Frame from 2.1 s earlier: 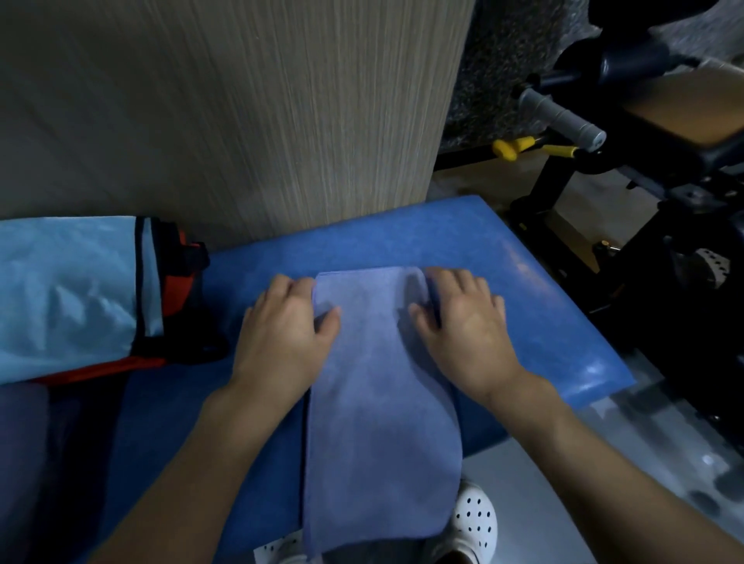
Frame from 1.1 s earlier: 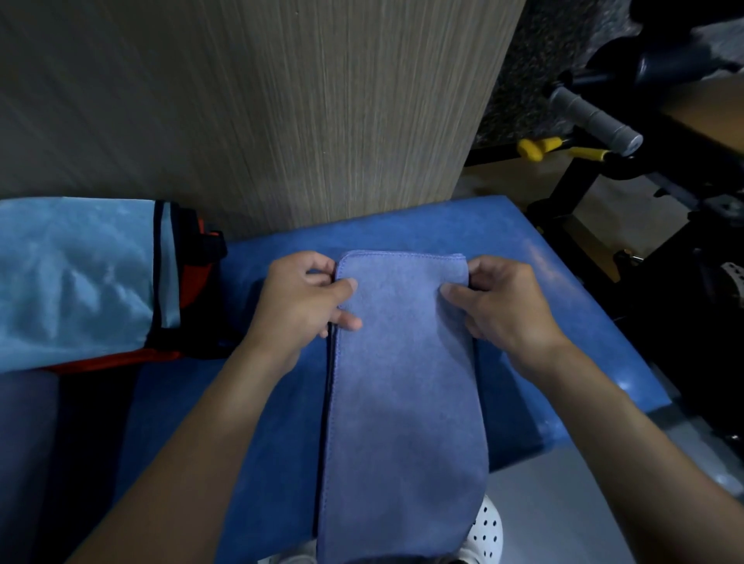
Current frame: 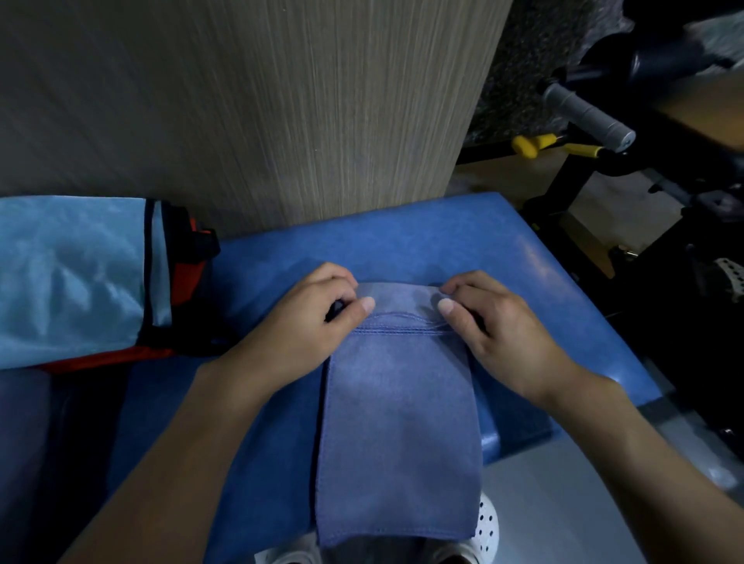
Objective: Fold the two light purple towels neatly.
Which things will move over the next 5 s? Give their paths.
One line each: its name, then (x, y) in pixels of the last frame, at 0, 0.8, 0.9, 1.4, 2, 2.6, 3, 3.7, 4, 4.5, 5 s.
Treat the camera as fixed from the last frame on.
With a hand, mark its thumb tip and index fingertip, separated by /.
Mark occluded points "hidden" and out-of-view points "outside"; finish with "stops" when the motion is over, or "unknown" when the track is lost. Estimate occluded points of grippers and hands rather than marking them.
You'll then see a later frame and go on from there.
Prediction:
light purple towel: (399, 407) (398, 406) (398, 406) (400, 385) (401, 391) (407, 356) (410, 379) (410, 397) (330, 378) (113, 448) (125, 438)
left hand: (375, 308)/(351, 321) (360, 327)/(351, 290) (361, 326)/(353, 287) (373, 324)/(359, 310) (372, 368)/(368, 327) (381, 366)/(358, 321) (392, 390)/(397, 331) (416, 448)/(428, 372) (333, 451)/(323, 348) outside outside
right hand: (439, 304)/(448, 323) (431, 333)/(437, 288) (431, 335)/(444, 311) (428, 334)/(452, 314) (440, 353)/(433, 299) (428, 349)/(445, 317) (436, 375)/(430, 331) (429, 407)/(436, 312) (342, 387)/(398, 272) (114, 427)/(138, 348) (100, 428)/(133, 358)

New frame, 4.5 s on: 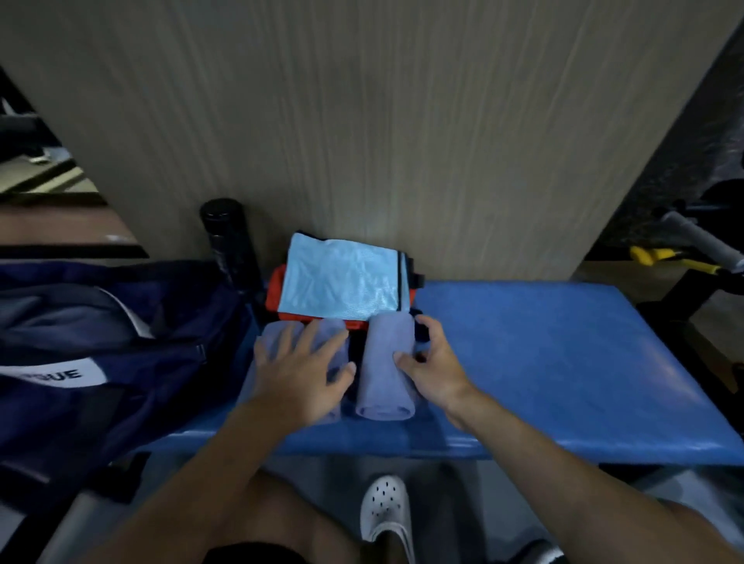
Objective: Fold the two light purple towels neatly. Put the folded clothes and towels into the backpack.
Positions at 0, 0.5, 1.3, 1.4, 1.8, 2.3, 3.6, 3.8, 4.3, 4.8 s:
light purple towel: (386, 366) (369, 372) stops
navy LVQUE duffel bag: (99, 366) (99, 366) (99, 366) (99, 366) (99, 366) (101, 367) (73, 396) (34, 397) outside (312, 314)
left hand: (350, 366)/(343, 327) (343, 381)/(325, 341) (247, 351)/(247, 325) (196, 342)/(200, 320) (47, 310)/(47, 285) (14, 292)/(21, 299) outside outside outside outside
right hand: (398, 352)/(410, 319) (371, 358)/(382, 331) (310, 348)/(316, 330) (274, 339)/(279, 329) (149, 339)/(172, 304) (175, 340)/(190, 343) (197, 324)/(194, 321) (173, 307)/(165, 303) (169, 207)/(176, 200) (518, 112)/(534, 115)

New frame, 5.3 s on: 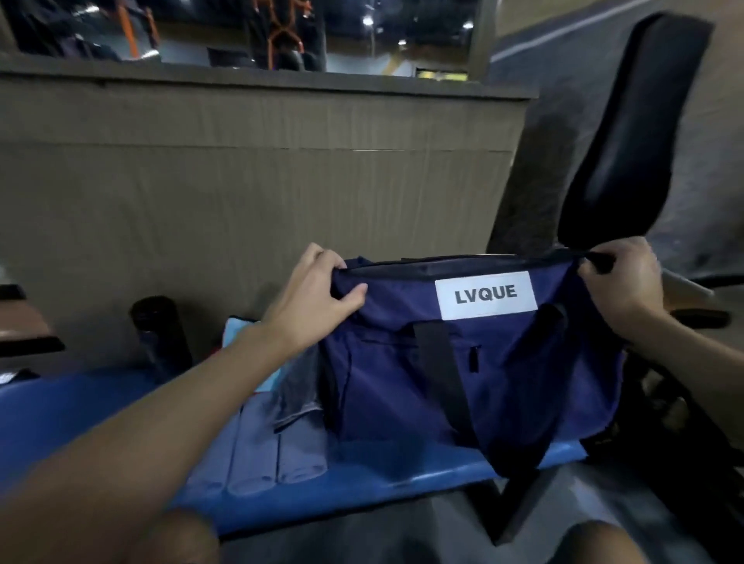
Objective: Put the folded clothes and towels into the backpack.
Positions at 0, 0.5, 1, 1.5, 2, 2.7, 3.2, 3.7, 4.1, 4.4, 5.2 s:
navy LVQUE duffel bag: (471, 355) (479, 388) (456, 410) (442, 412) (442, 406) stops
light blue garment with black trim: (242, 343) (242, 343) (242, 343) (242, 343) (242, 343) (242, 343) (270, 349) (271, 350) (269, 350) stops
left hand: (362, 286)/(344, 274) (406, 339)/(391, 323) (387, 367)/(373, 342) (375, 371)/(356, 354) (291, 357)/(284, 350) (270, 366)/(263, 344) (289, 368)/(294, 346) (288, 369)/(292, 345) (290, 368)/(291, 345) (302, 378)/(291, 344) (280, 350)/(289, 338)
right hand: (584, 260)/(589, 257) (564, 330)/(567, 329) (516, 385)/(536, 353) (495, 381)/(512, 360) (348, 353)/(352, 339) (313, 353)/(325, 352) (311, 364)/(328, 366) (301, 342)/(325, 334) (305, 342)/(311, 330) (310, 349)/(313, 338) (314, 335)/(329, 331)

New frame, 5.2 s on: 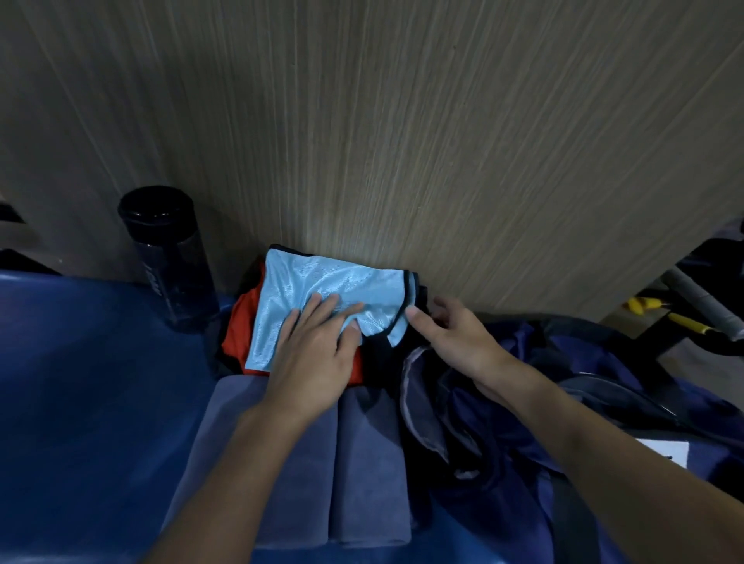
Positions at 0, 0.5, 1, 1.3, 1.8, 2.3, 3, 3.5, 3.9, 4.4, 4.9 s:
light blue garment with black trim: (335, 308) (334, 307) (324, 307) (320, 307) (311, 301) (278, 299) (265, 308) (276, 308) (274, 302) (300, 298) (660, 545)
left hand: (351, 317)/(363, 298) (358, 337)/(370, 297) (360, 338)/(369, 310) (358, 342)/(364, 306) (351, 322)/(348, 287) (335, 280)/(324, 263) (300, 307)/(289, 283) (266, 314)/(259, 269) (252, 309)/(250, 263) (304, 302)/(271, 224) (558, 429)/(532, 383)
right hand: (408, 305)/(421, 297) (416, 275)/(418, 292) (382, 310)/(397, 289) (377, 309)/(388, 285) (357, 284)/(359, 251) (340, 190)/(330, 209) (301, 227)/(259, 246) (291, 284)/(323, 284) (271, 263)/(309, 260) (294, 271)/(314, 228) (679, 546)/(654, 175)

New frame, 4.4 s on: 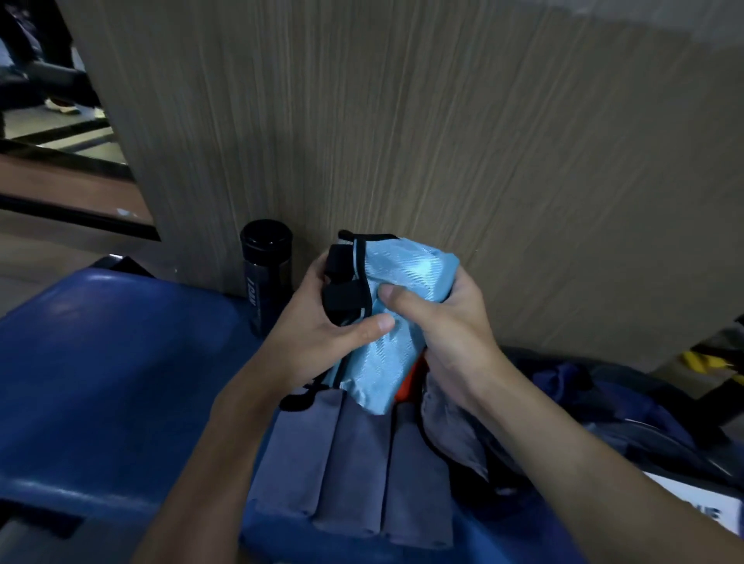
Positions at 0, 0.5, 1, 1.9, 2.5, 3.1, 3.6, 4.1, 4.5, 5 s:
navy LVQUE duffel bag: (604, 471) (604, 471) (604, 471) (604, 471) (604, 471) (560, 514) (546, 511) (562, 502) (565, 504) (579, 501)
light blue garment with black trim: (389, 316) (594, 446) outside outside outside outside outside (725, 525) (678, 494) (639, 421)
left hand: (388, 320)/(363, 257) (595, 433)/(576, 396) outside/(725, 462) outside/(742, 267) outside (626, 432)/(627, 425) (598, 441)/(619, 386) (609, 443)/(653, 336) (591, 440)/(626, 349) (616, 424)/(689, 335)
right hand: (382, 295)/(398, 263) (673, 496)/(673, 252) outside outside outside outside outside outside (706, 466)/(736, 427) (685, 403)/(685, 389)

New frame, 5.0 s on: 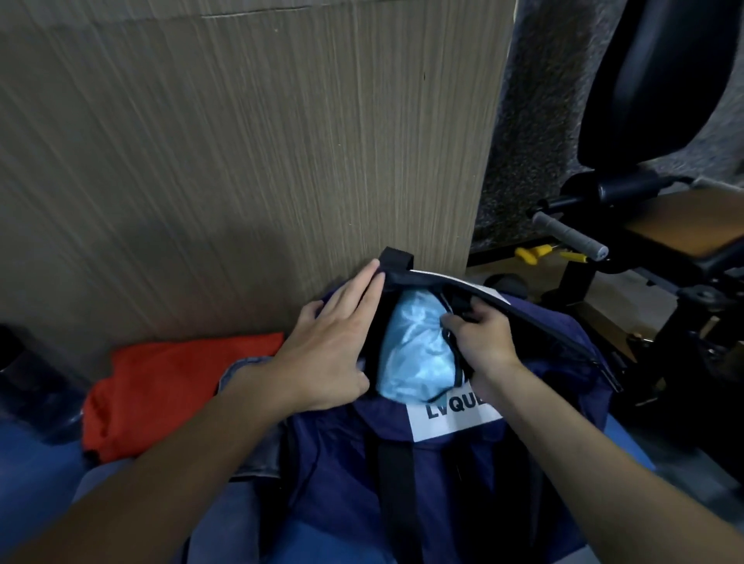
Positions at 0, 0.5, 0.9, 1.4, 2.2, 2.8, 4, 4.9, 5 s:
navy LVQUE duffel bag: (448, 430) (445, 428) (436, 436) (437, 443) (434, 445) (436, 446) (440, 450) (370, 411) (370, 411)
light blue garment with black trim: (418, 349) (392, 353) (371, 360) (361, 376) (356, 372) (352, 380) (343, 383) (324, 397) (324, 397)
left hand: (365, 370)/(382, 267) (368, 381)/(371, 266) (367, 389)/(370, 272) (363, 402)/(369, 283) (353, 410)/(356, 296) (351, 422)/(353, 302) (356, 412)/(347, 309) (171, 408)/(185, 371) (164, 411)/(192, 371)
right hand: (441, 317)/(445, 304) (392, 340)/(415, 299) (378, 368)/(389, 325) (355, 368)/(375, 327) (344, 399)/(347, 361) (338, 418)/(345, 362) (348, 406)/(347, 362) (174, 425)/(190, 413) (170, 425)/(210, 423)

